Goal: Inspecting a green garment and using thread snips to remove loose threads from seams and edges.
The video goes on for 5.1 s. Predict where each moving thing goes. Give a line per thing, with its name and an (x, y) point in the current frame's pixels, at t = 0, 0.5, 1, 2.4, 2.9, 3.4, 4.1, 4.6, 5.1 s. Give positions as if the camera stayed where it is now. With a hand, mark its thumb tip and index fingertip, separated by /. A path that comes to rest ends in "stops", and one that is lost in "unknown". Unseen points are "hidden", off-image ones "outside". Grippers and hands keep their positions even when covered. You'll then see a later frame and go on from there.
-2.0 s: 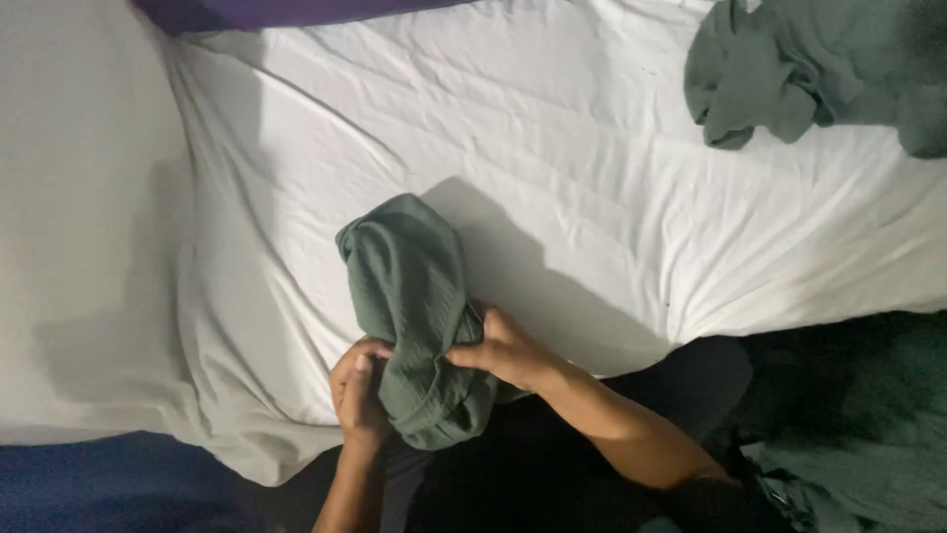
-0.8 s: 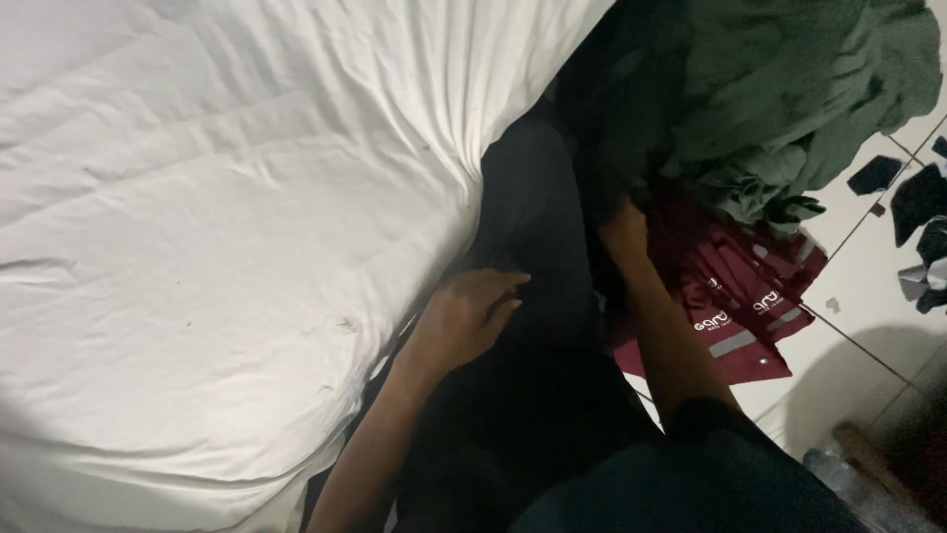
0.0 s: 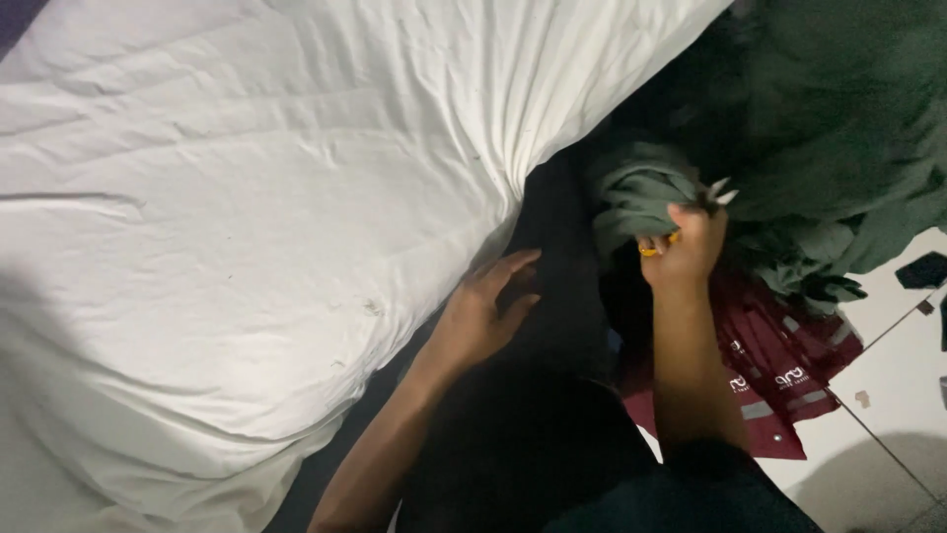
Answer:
green garment with hang tag: (645, 192) (198, 260) (171, 261) (112, 203) (156, 249) (206, 222) (112, 257) (182, 240) (161, 220)
yellow thread snips: (688, 222) (463, 290) hidden outside (378, 48) (382, 191) (355, 125) (314, 87) (298, 114)
left hand: (532, 302)/(538, 251) (191, 248)/(98, 205) (159, 303)/(89, 302) (16, 477)/(71, 463) (268, 387)/(267, 367) (190, 333)/(96, 318) outside (128, 376)/(87, 356) (120, 269)/(98, 262)
right hand: (673, 210)/(681, 180) (468, 323)/(419, 280) (355, 284)/(348, 236) outside (289, 316)/(290, 272) (341, 214)/(368, 196) (327, 151)/(313, 87) (310, 127)/(264, 102) (195, 179)/(212, 151)

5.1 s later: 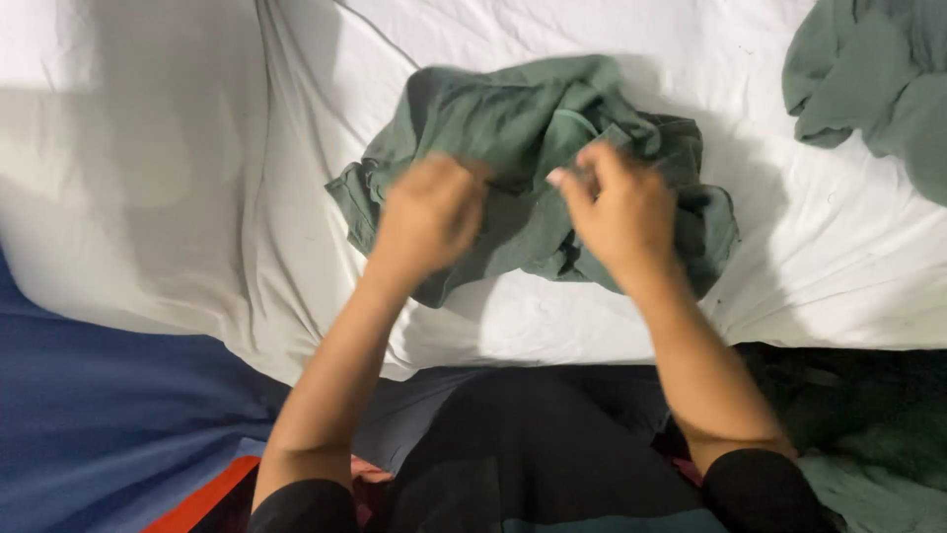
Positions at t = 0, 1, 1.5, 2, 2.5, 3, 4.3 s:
green garment with hang tag: (525, 178) (531, 184) (530, 129) (506, 171) (520, 200) (525, 204) (495, 203)
yellow thread snips: (695, 203) (674, 241) (844, 183) (745, 130) (653, 79) (568, 211) (592, 243)
left hand: (473, 185)/(475, 173) (472, 113)/(412, 61) (361, 69)/outside (451, 234)/(452, 215) (495, 320)/(488, 274) (414, 145)/(422, 146) (451, 259)/(456, 259)
right hand: (564, 169)/(594, 164) (637, 273)/(636, 221) (805, 170)/(837, 142) (542, 163)/(556, 118) (614, 78)/(645, 29) (555, 209)/(562, 197) (569, 243)/(571, 240)

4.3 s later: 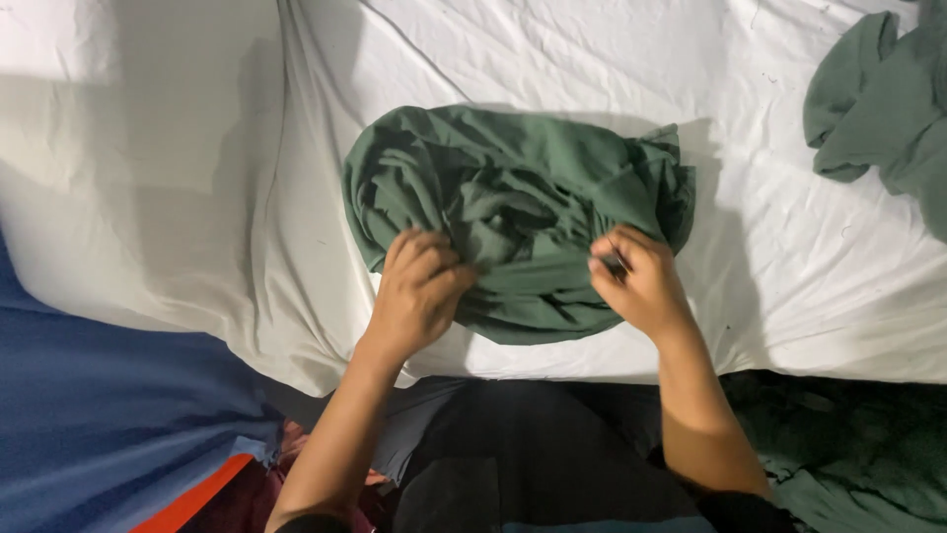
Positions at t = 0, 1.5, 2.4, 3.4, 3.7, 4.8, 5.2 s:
green garment with hang tag: (518, 219) (516, 250) (508, 242) (509, 247) (506, 243) (511, 236) (511, 232)
yellow thread snips: (613, 265) hidden (654, 222) hidden hidden hidden (582, 204)
left hand: (472, 275)/(477, 275) (472, 217)/(473, 232) (409, 172)/(414, 180) (392, 164)/(402, 180) (390, 165)/(405, 181) (406, 185)/(415, 163) (395, 202)/(408, 179)
right hand: (589, 263)/(591, 260) (577, 232)/(604, 190) (621, 210)/(621, 199) (591, 209)/(604, 203) (536, 205)/(539, 201) (545, 195)/(548, 201) (556, 200)/(553, 207)

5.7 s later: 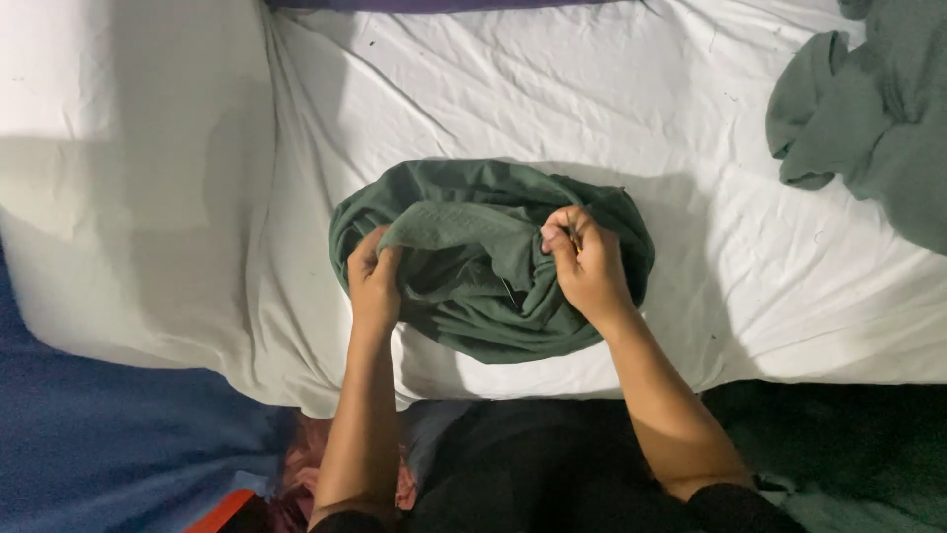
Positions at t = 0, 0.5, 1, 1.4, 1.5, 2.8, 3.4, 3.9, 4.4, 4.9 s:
green garment with hang tag: (488, 258) (492, 267) (490, 255) (488, 252) (508, 254) (487, 239) (476, 222) (481, 234) (477, 239) (474, 241)
yellow thread snips: (571, 237) (580, 255) (590, 272) (634, 258) (695, 213) (596, 252) (622, 262) (641, 269) (673, 270) (660, 267)
left hand: (395, 237)/(411, 233) (475, 236)/(473, 231) (450, 241)/(449, 242) (405, 223)/(412, 226) (388, 188)/(395, 198) (548, 287)/(530, 224) (404, 53)/(356, 104) (319, 163)/(325, 133) (506, 290)/(515, 276) (526, 325)/(531, 312)
right hand: (545, 227)/(544, 235) (565, 211)/(567, 221) (550, 262)/(564, 250) (600, 248)/(599, 233) (643, 200)/(642, 186) (549, 248)/(564, 221) (582, 229)/(612, 199) (611, 266)/(621, 257) (648, 269)/(656, 263) (535, 234)/(548, 224)

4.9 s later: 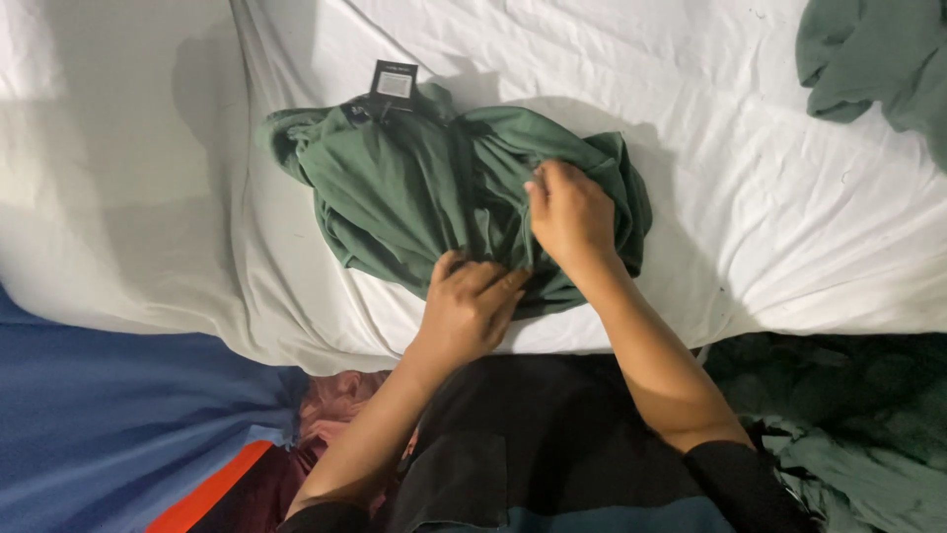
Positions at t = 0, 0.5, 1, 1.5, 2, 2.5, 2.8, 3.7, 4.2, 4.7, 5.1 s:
green garment with hang tag: (462, 200) (479, 201) (480, 203) (493, 204) (502, 207) (481, 203) (488, 207) (483, 212) (489, 213) (518, 185) (540, 155)
yellow thread snips: (664, 223) (642, 220) (653, 221) (669, 182) (687, 184) (622, 224) (650, 222) (638, 238) (569, 272) (876, 71) (765, 159)
left hand: (517, 288)/(523, 275) (522, 208)/(513, 203) (541, 238)/(529, 209) (508, 169)/(516, 168) (511, 210)/(521, 186) (536, 244)/(524, 223) (500, 206)/(500, 206) (541, 256)/(522, 245) (486, 202)/(492, 207) (376, 185)/(345, 155) (495, 251)/(491, 224)
right hand: (529, 190)/(543, 178) (633, 189)/(621, 177) (607, 211)/(624, 186) (626, 164)/(649, 157) (661, 145)/(655, 154) (605, 176)/(590, 187) (643, 166)/(624, 185) (629, 173)/(611, 211) (519, 282)/(547, 225) (816, 45)/outside (489, 184)/(512, 153)

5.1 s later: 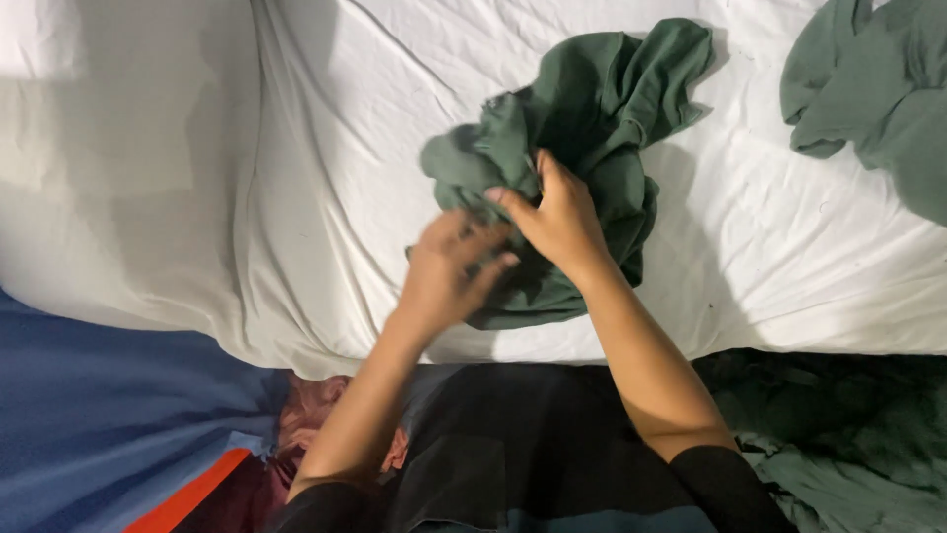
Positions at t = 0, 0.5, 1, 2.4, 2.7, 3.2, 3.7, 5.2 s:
green garment with hang tag: (555, 166) (579, 196) (576, 204) (558, 201) (554, 206) (555, 206) (546, 195) (544, 197)
yellow thread snips: (764, 180) (687, 235) (692, 249) (671, 241) (702, 255) (680, 241) (647, 254) (611, 227)
left hand: (508, 255)/(506, 229) (435, 275)/(421, 269) (418, 300)/(397, 297) (531, 219)/(496, 176) (533, 212)/(514, 187) (416, 147)/(429, 147) (486, 193)/(484, 187) (512, 225)/(480, 211)
right hand: (502, 192)/(526, 162) (688, 189)/(686, 207) (668, 239)/(683, 233) (656, 213)/(651, 225) (645, 227)/(668, 229) (674, 207)/(677, 230) (608, 230)/(610, 224) (597, 206)/(581, 201)

